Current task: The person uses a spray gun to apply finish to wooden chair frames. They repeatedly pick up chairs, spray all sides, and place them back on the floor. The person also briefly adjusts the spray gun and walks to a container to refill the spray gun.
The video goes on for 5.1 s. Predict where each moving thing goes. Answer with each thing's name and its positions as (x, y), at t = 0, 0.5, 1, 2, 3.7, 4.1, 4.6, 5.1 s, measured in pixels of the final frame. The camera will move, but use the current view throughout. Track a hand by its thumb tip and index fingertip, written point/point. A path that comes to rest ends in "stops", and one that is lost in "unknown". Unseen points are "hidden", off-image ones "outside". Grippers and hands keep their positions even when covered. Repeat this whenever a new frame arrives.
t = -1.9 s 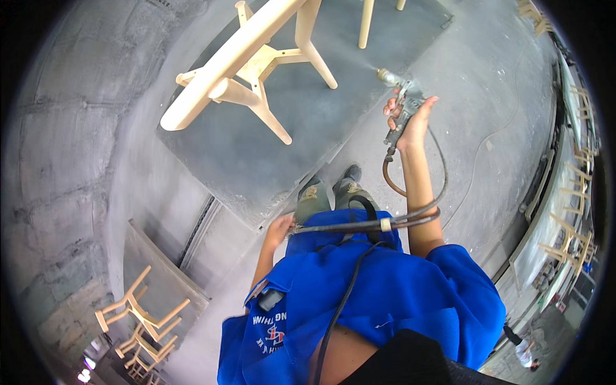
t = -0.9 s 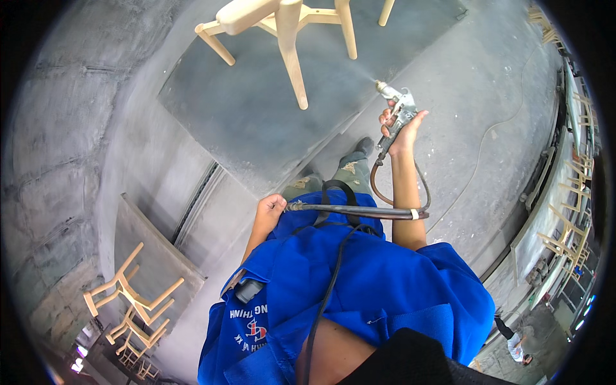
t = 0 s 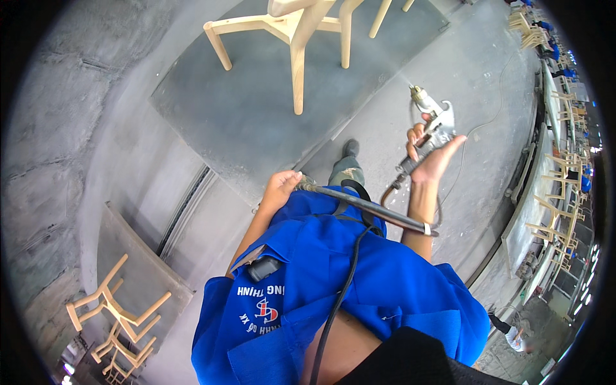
metal spray gun: (435, 125) (513, 34) (471, 103) (500, 115) (383, 89) (361, 140) (336, 151) (289, 106)
light wooden chair frame: (292, 27) (292, 27) (292, 27) (281, 56) (273, 63) stops
taped spray gun hoses: (426, 229) (449, 244) (417, 239) (446, 198) (434, 188) (414, 204) (386, 196) (340, 154)
left hand: (300, 174)/(294, 189) (311, 172)/(303, 185) (274, 89)/(256, 66) (412, 32)/outside (334, 203)/(325, 197) (318, 210)/(304, 205) (302, 217)/(294, 216) (290, 216)/(285, 215)
right hand: (470, 139)/(422, 117) (550, 43)/(494, 27) (497, 116)/(457, 95) (518, 138)/(488, 110) (397, 93)/(380, 98) (384, 130)/(349, 141) (347, 140)/(330, 153) (306, 98)/(279, 105)

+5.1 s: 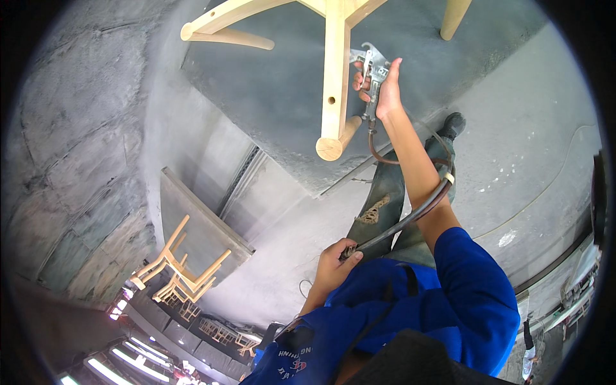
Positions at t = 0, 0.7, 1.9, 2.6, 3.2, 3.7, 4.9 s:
metal spray gun: (373, 69) (449, 96) (528, 13) (574, 175) (577, 161) hidden hidden
light wooden chair frame: (335, 14) (335, 14) (335, 14) (335, 14) (359, 61) (375, 14) (396, 10)
taped spray gun hoses: (449, 179) (505, 212) (580, 195) (530, 288) (543, 278) (584, 262) (536, 325)
left hand: (360, 253)/(355, 246) (400, 242)/(393, 232) (476, 233)/(464, 217) (354, 103)/(313, 91) (409, 159)/(400, 154) (486, 84)/(468, 81) (392, 136)/(381, 128)
right hand: (403, 59)/(357, 67) (473, 90)/(442, 92) unknown

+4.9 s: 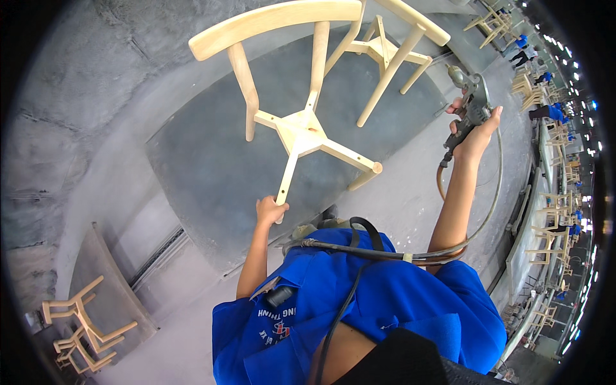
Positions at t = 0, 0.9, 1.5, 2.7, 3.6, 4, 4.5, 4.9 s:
metal spray gun: (474, 101) (377, 104) (371, 168) (313, 172) (352, 158) (316, 159) (331, 154) (392, 144)
light wooden chair frame: (301, 133) (303, 118) (302, 114) (277, 101) (299, 85) (283, 89) (295, 88) (325, 100)
taped spray gun hoses: (407, 257) (389, 253) (382, 265) (310, 247) (324, 230) (332, 238) (364, 234) (401, 237)
left hand: (288, 206)/(282, 204) (295, 180)/(285, 187) (288, 163)/(277, 168) (232, 109)/(220, 108) (219, 107)/(213, 108) (204, 108)/(205, 106) (208, 120)/(204, 114) (222, 146)/(217, 137)
right hand: (500, 108)/(461, 89) (403, 101)/(363, 104) (392, 161)/(362, 167) (324, 161)/(308, 168) (362, 153)/(346, 158) (335, 158)/(316, 161) (351, 151)/(329, 154) (405, 150)/(388, 145)

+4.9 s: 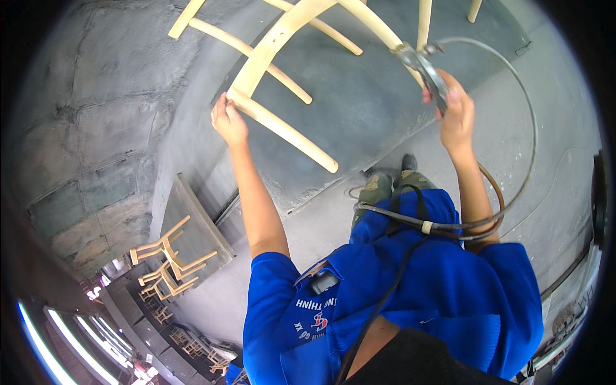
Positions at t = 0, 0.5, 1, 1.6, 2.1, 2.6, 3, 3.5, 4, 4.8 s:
metal spray gun: (425, 71) (371, 141) (471, 96) (471, 182) (469, 168) (497, 141) (480, 121) (469, 156) (404, 193) (391, 186)
light wooden chair frame: (284, 29) (280, 67) (280, 50) (305, 56) (332, 79) (314, 66) (301, 89) stops
taped spray gun hoses: (426, 227) (406, 251) (412, 247) (432, 255) (430, 247) (449, 239) (453, 199) (447, 255) (393, 280) (395, 254)
left hand: (230, 103)/(225, 94) (202, 128)/(204, 116) (236, 96)/(238, 88) (286, 127)/(284, 119) (348, 175)/(349, 161) (331, 154)/(331, 143) (376, 204)/(377, 206) (362, 218)/(356, 214) (319, 229)/(322, 225) (310, 244)/(312, 242)
right hand: (445, 82)/(424, 73) (396, 125)/(365, 134) (503, 92)/(459, 82) (492, 183)/(467, 178) (490, 167)/(464, 165) (523, 136)/(483, 128) (498, 111)/(472, 115) (494, 159)/(459, 146) (436, 195)/(398, 180) (410, 183)/(386, 182)

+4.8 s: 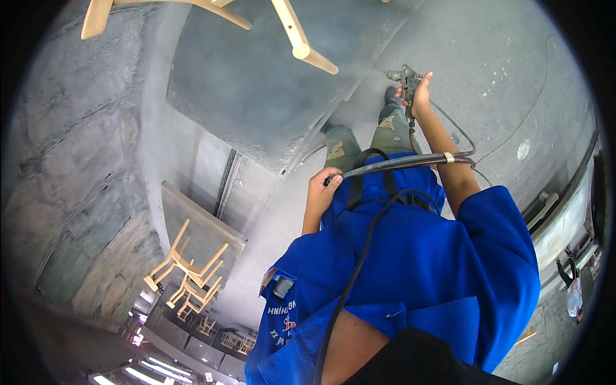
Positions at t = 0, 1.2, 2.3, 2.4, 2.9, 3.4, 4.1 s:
metal spray gun: (409, 83) (286, 106) (223, 71) (216, 65) (114, 105) (115, 103) outside
taped spray gun hoses: (449, 158) (323, 226) (284, 141) (285, 141) (257, 196) (246, 193) (363, 110)
left hand: (341, 176)/(340, 175) (278, 169)/(283, 157) (263, 195)/(270, 187) (263, 189)/(270, 182) (259, 150)/(263, 136) (235, 158)/(243, 135) (271, 134)/(276, 121)
right hand: (430, 72)/(401, 80) (283, 116)/(293, 103) (222, 77)/(230, 66) (215, 73)/(224, 61) (128, 109)/(111, 103) (120, 108)/(110, 97) outside

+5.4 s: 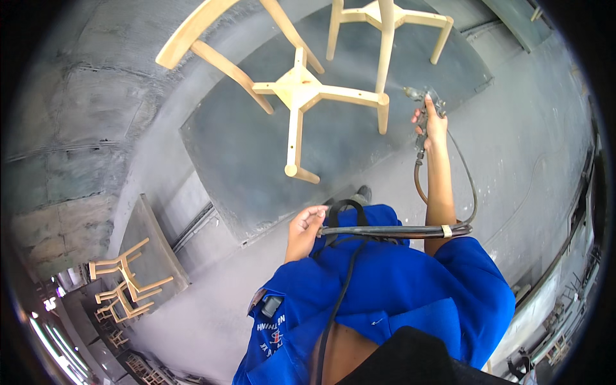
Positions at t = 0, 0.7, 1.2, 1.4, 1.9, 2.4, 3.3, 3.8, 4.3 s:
metal spray gun: (428, 108) (432, 211) (378, 145) (366, 160) (418, 182) (474, 232) (522, 125) (527, 111) (521, 42)
light wooden chair frame: (383, 13) (383, 13) (383, 13) (383, 13) (383, 13) (383, 13) (426, 18) (442, 25) (466, 29)
taped spray gun hoses: (447, 231) (418, 298) (384, 263) (373, 249) (431, 244) (451, 268) (511, 164) (525, 142) (539, 93)
left hand: (323, 211)/(326, 208) (354, 208)/(359, 212) (318, 206)/(327, 208) (298, 220)/(306, 221) (345, 191)/(352, 197) (431, 165)/(430, 152) (507, 18)/(505, 16) (493, 17)/outside (527, 27)/(511, 7)
right hand: (426, 94)/(421, 100) (424, 213)/(423, 217) (380, 156)/(387, 146) (365, 169)/(375, 163) (409, 184)/(408, 186) (473, 230)/(467, 230) (529, 126)/(515, 126) (537, 111)/(522, 113) (527, 41)/(516, 42)

